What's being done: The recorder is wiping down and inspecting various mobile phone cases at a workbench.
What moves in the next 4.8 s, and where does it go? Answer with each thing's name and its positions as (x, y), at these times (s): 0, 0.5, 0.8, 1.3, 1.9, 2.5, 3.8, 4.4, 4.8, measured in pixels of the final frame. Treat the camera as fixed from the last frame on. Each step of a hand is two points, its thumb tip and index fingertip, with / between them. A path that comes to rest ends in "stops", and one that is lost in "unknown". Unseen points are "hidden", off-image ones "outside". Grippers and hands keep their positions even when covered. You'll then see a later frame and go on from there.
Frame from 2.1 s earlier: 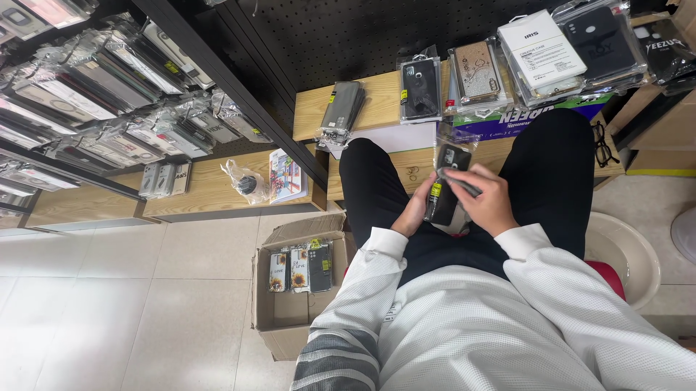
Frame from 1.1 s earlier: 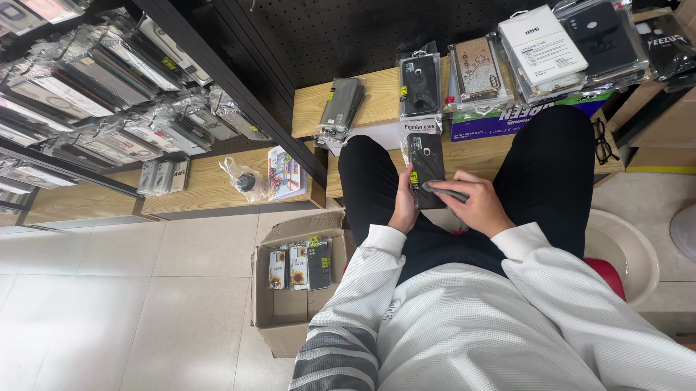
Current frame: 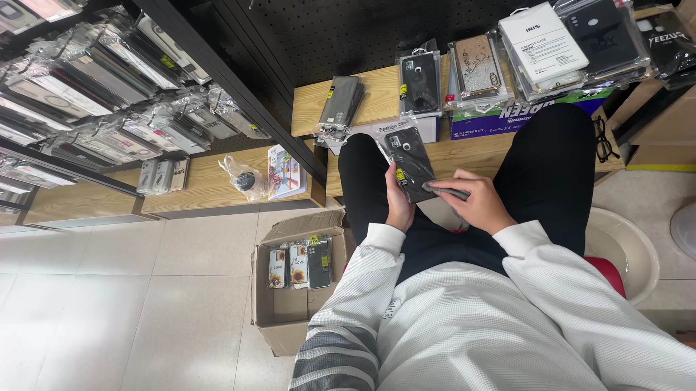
black phone case in plastic sleeve: (412, 164) (442, 176) (422, 166) (440, 175) (417, 163) (454, 185) (442, 174) (441, 176) (421, 167)
gray wiping cloth: (448, 191) (480, 167) (460, 179) (484, 167) (461, 183) (492, 166) (457, 186) (462, 181) (443, 195)
left hand: (388, 163)/(407, 161) (419, 166)/(439, 170) (398, 159)/(419, 163) (417, 166)/(434, 173) (393, 161)/(411, 162) (441, 170)/(460, 184) (417, 162)/(448, 168) (418, 165)/(436, 169) (398, 161)/(418, 162)
right hand: (440, 191)/(430, 186) (468, 165)/(465, 154) (448, 179)/(443, 173) (469, 161)/(468, 152) (445, 183)/(442, 174) (478, 159)/(478, 150) (446, 181)/(437, 174) (450, 181)/(442, 172) (436, 196)/(425, 189)

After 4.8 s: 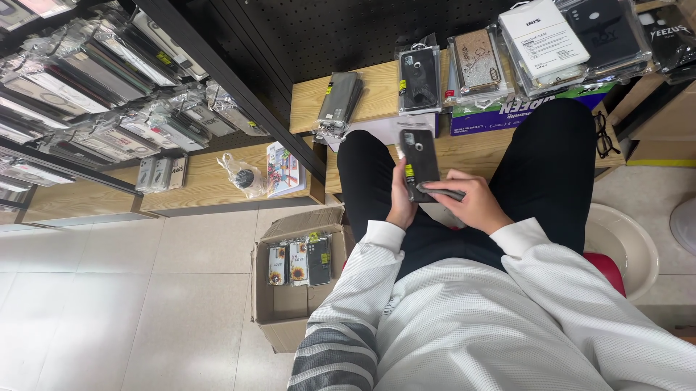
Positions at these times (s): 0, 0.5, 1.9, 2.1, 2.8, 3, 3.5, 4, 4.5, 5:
black phone case in plastic sleeve: (420, 165) (437, 173) (431, 169) (427, 165) (419, 63) (424, 65) (415, 67) stops
gray wiping cloth: (443, 192) (464, 174) (470, 171) (465, 173) stops
left hand: (397, 159)/(417, 159) (424, 162)/(437, 164) (413, 164)/(423, 168) (408, 161)/(419, 164) (409, 74)/(401, 72) (411, 80)/(400, 80) (395, 78)/(385, 83) (347, 117)/(320, 109) stops
right hand: (435, 194)/(424, 187) (454, 170)/(447, 162) (457, 169)/(453, 159) (452, 176)/(448, 165) (450, 179)/(446, 171) (450, 180)/(447, 171) (447, 178)/(444, 170) (449, 178)/(445, 170) stops

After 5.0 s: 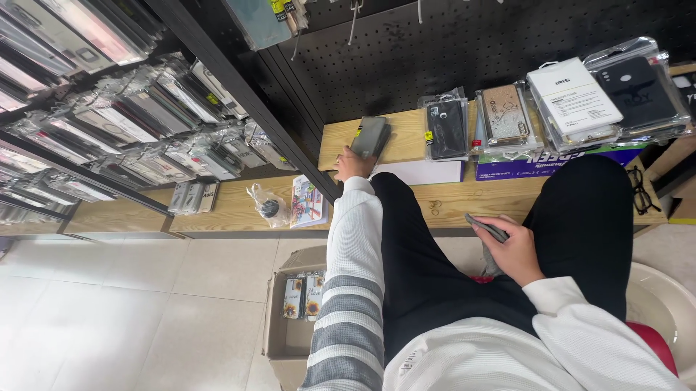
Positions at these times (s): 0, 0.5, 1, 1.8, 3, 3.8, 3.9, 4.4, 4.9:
gray wiping cloth: (489, 229) (488, 229) (485, 228) (479, 265) (476, 224) (461, 229) (455, 232) (477, 218) (478, 216)
translucent gray phone case in plastic sleeve: (369, 137) (364, 128) (354, 114) (452, 196) (459, 240) (443, 223) (431, 219) (450, 225) (452, 226)
left hand: (373, 158)/(350, 150) (366, 148)/(347, 128) (345, 113)/(341, 98) (460, 161)/(472, 123) (437, 210)/(459, 211) (417, 199)/(441, 200) (409, 197)/(436, 197) (427, 199)/(451, 203) (434, 200)/(456, 204)
right hand: (476, 228)/(473, 219) (475, 227)/(472, 218) (471, 227)/(468, 218) (461, 232)/(457, 238) (470, 230)/(465, 214) (462, 237)/(443, 230) (456, 244)/(439, 237) (474, 229)/(455, 213) (476, 228)/(459, 216)

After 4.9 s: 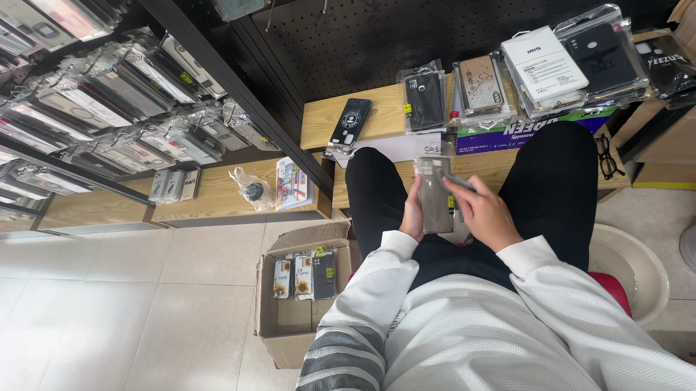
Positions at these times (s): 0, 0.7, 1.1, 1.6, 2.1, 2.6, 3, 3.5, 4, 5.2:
gray wiping cloth: (460, 185) (464, 182) (467, 178) (435, 203) (440, 200) (462, 181) (440, 200) (472, 176) (481, 174) (466, 182)
translucent gray phone case in plastic sleeve: (436, 195) (443, 199) (444, 204) (415, 191) (421, 191) (438, 195) (401, 185) (433, 189) (450, 199) (450, 203)
left hand: (417, 171)/(440, 176) (428, 180)/(446, 185) (449, 184)/(457, 183) (394, 175)/(417, 171) (400, 172)/(416, 174) (424, 171)/(436, 177) (378, 166)/(390, 169) (412, 171)/(421, 172) (444, 180)/(445, 177) (445, 187)/(450, 188)
right hand: (459, 197)/(442, 186) (461, 194)/(445, 178) (463, 191)/(451, 175) (437, 214)/(420, 209) (441, 210)/(426, 207) (461, 193)/(444, 181) (443, 209)/(424, 205) (466, 186)/(453, 171) (474, 184)/(461, 166) (461, 191)/(445, 176)

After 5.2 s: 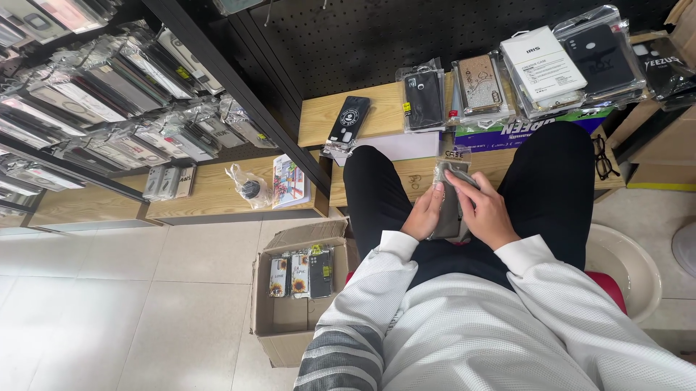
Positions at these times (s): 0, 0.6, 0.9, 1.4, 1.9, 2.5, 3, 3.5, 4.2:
gray wiping cloth: (464, 180) (449, 187) (474, 174) (474, 174) (478, 170) (457, 179) (448, 185) (449, 185) (429, 205)
translucent gray phone case in plastic sleeve: (448, 201) (434, 191) (446, 197) (443, 192) (446, 196) (426, 186) (415, 182) (411, 179) (398, 182)
left hand: (443, 185)/(448, 186) (419, 175)/(426, 175) (435, 181)/(439, 182) (425, 178)/(436, 177) (428, 174)/(441, 179) (401, 168)/(415, 171) (387, 169)/(405, 169) (386, 170)/(401, 165) (371, 167)/(393, 163)
right hand: (459, 189)/(444, 174) (452, 198)/(432, 188) (469, 186)/(454, 168) (468, 185)/(453, 168) (472, 179)/(458, 160) (458, 189)/(436, 177) (451, 194)/(430, 186) (453, 197)/(432, 188) (432, 215)/(411, 207)

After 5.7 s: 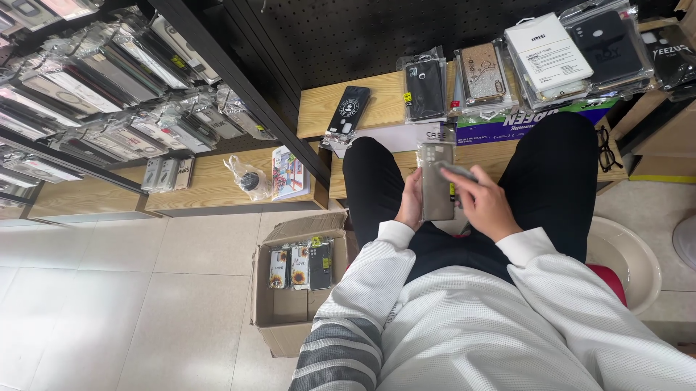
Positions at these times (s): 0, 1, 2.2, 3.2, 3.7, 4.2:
gray wiping cloth: (460, 173) (469, 169) (450, 179) (480, 160) (453, 178) (480, 159)
translucent gray phone case in plastic sleeve: (437, 181) (444, 186) (432, 177) (443, 184) (415, 170) (448, 185)
left hand: (416, 164)/(440, 165) (444, 178)/(447, 170) (420, 167)/(421, 161) (423, 169)/(437, 171) (389, 163)/(405, 160) (449, 173)/(448, 165)
right hand: (462, 186)/(440, 173) (465, 181)/(448, 161) (453, 189)/(432, 181) (475, 171)/(460, 152) (454, 187)/(432, 180) (474, 173)/(462, 152)

